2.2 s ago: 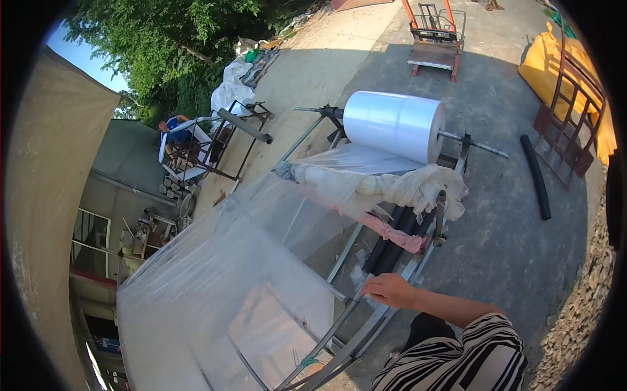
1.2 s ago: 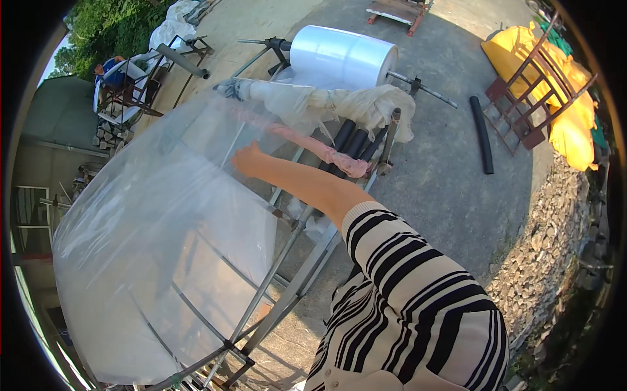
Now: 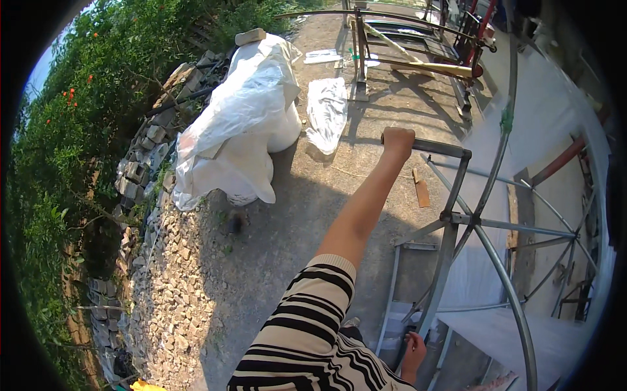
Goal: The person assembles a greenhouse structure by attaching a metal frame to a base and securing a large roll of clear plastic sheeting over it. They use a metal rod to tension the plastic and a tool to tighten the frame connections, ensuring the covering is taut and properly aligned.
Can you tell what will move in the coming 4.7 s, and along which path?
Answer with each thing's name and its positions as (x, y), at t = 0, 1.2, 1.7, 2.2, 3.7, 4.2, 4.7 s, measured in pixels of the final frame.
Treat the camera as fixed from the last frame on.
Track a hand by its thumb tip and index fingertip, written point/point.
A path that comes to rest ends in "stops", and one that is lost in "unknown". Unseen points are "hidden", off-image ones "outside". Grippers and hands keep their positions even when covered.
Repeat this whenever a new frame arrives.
metal open-end wrench: hidden (262, 79) (260, 88) (259, 99) outside outside outside
crumpled clear plastic bundle: (204, 156) (201, 131) (221, 102) (221, 102) hidden hidden hidden
metal winding reel with crank: (514, 227) (527, 245) stops
left hand: (403, 141)/(406, 142) (176, 175)/(172, 174) (229, 187)/(231, 184) (252, 195)/(254, 193) outside outside outside
right hand: (414, 338)/(412, 334) (268, 80)/(268, 78) (250, 97)/(249, 94) (260, 104)/(262, 106) outside outside outside

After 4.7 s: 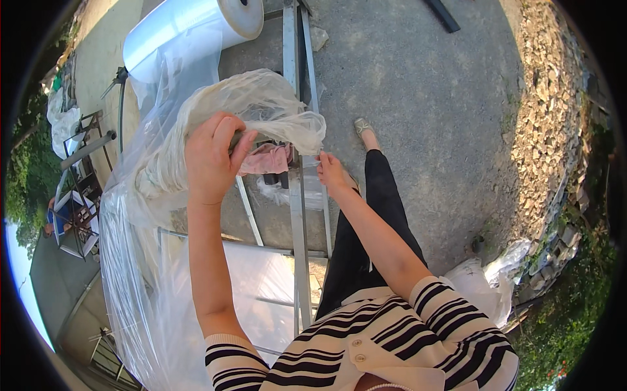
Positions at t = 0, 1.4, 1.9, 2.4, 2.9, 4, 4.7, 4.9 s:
metal open-end wrench: (321, 156) (322, 156) (312, 149) (314, 147) (317, 143) (319, 156) (319, 150) (314, 149)
left hand: (248, 133)/(240, 129) (295, 199)/(294, 188) (235, 138)/(237, 123) (237, 125)/(237, 131) (235, 123)/(236, 130) (234, 128)/(234, 140) stops

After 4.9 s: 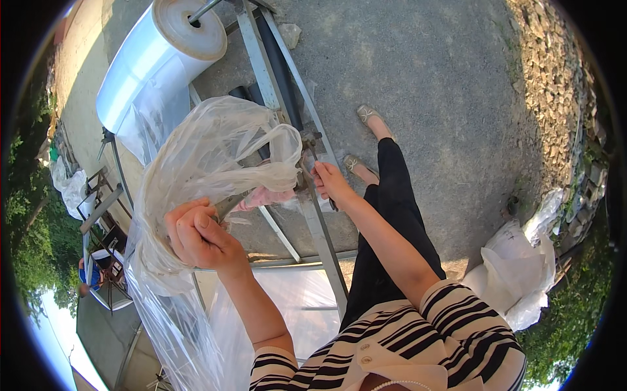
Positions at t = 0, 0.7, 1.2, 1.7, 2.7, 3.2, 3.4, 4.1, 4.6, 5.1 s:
metal open-end wrench: (317, 164) (324, 169) (326, 157) (356, 138) (207, 184) (208, 187) (209, 192) (207, 196) (231, 209) (223, 199)
cloth-wrapped tension bar: (162, 233) (162, 233) (162, 233) (162, 233) (162, 233) (162, 233) (162, 233) (162, 250) (169, 245) (169, 242)
clear plastic sheeting: (181, 332) (181, 332) (181, 332) (181, 332) (197, 364) (224, 351) (227, 356) (163, 388) stops
large roll of plastic film: (160, 63) (160, 63) (160, 63) (160, 63) (87, 136) (124, 93) (124, 94) (160, 68) stops
left hand: (197, 208)/(207, 212) (205, 204)/(213, 212) (209, 202)/(216, 209) (229, 194)/(218, 196) (205, 338)/(202, 341) (250, 379)/(250, 378) (253, 384)/(253, 382) (184, 238)/(159, 224) (179, 229)/(169, 220) (178, 223)/(170, 217)
right hand: (316, 160)/(315, 173) (320, 161)/(318, 173) (324, 162)/(325, 171) (357, 145)/(364, 145) (215, 212)/(209, 188) (214, 213)/(208, 191) (215, 215)/(208, 194) (212, 218)/(206, 197) (231, 211)/(212, 197) (222, 203)/(205, 189)

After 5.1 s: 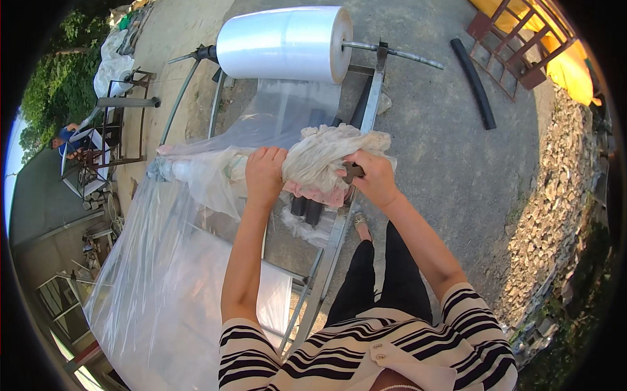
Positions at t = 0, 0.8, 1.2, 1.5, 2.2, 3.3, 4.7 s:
metal open-end wrench: (355, 172) (364, 172) (366, 176) (359, 180) (406, 206) (383, 194) (372, 186)
cloth-wrapped tension bar: (260, 168) (262, 160) (264, 154) (266, 162) (269, 162) (265, 160) (257, 167)
left hand: (288, 162)/(288, 154) (291, 159)/(290, 151) (291, 158)/(291, 150) (309, 165)/(311, 141) (352, 179)/(347, 163) (341, 181)/(335, 164) (320, 185)/(329, 164)
right hand: (348, 174)/(352, 160) (346, 174)/(355, 160) (348, 173)/(354, 159) (354, 183)/(354, 160) (403, 210)/(395, 214) (379, 194)/(375, 198) (369, 183)/(367, 189)

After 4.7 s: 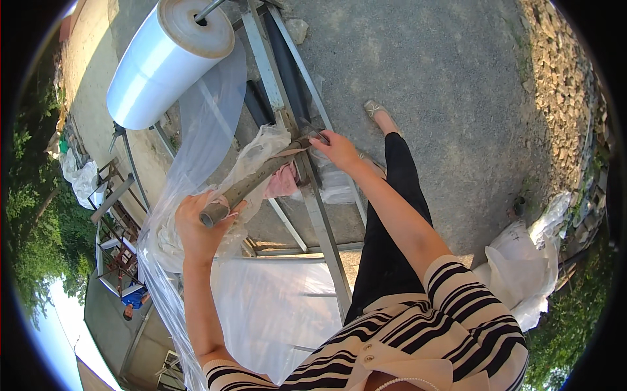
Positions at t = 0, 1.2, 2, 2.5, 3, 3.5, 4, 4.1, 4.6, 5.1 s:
metal open-end wrench: (321, 139) (330, 149) (327, 70) (331, 143) (325, 149) (328, 147) (324, 148) (324, 149) (315, 154) (320, 158)
cloth-wrapped tension bar: (186, 223) (182, 229) (198, 226) (187, 241) (183, 234) (200, 223) (195, 230) (194, 230) (199, 221) (191, 226)
left hand: (229, 216)/(215, 193) (224, 222)/(209, 196) (239, 215)/(224, 200) (235, 226)/(219, 204) (233, 222)/(215, 197) (242, 214)/(224, 195) (234, 219)/(219, 193) (233, 220)/(219, 193) (243, 211)/(224, 194) (235, 220)/(220, 193)
right hand: (313, 139)/(319, 144) (330, 153)/(334, 158) (333, 88)/(337, 103) (330, 151)/(339, 158) (326, 153)/(335, 169) (331, 151)/(340, 164) (327, 153)/(335, 167) (327, 153)/(335, 168) (319, 150)/(327, 168) (320, 156)/(327, 173)

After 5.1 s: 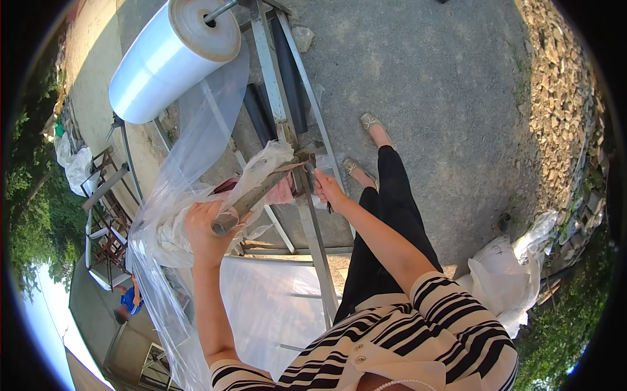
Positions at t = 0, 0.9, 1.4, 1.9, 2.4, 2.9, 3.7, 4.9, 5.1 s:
metal open-end wrench: (316, 174) (320, 170) (317, 178) (361, 211) (483, 328) (475, 363) (447, 384) hidden hidden
metal winding reel with crank: (250, 327) (250, 327) (250, 327) (250, 327) (250, 327) (250, 327) (288, 325) (294, 339) (296, 338)
cloth-wrapped tension bar: (188, 225) (183, 226) (189, 225) (191, 198) hidden hidden (216, 302) stops
left hand: (238, 227)/(226, 202) (238, 226)/(225, 207) (239, 222)/(225, 205) (230, 188)/(205, 176) (445, 292)/(438, 283) (474, 269)/(477, 262) (382, 368)/(378, 369) (388, 338)/(390, 339) (389, 334)/(390, 333)
right hand: (316, 169)/(322, 185) (319, 167)/(323, 180) (315, 166)/(318, 184) (338, 193)/(337, 196) (469, 282)/(469, 277) (473, 335)/(469, 334) outside outside outside

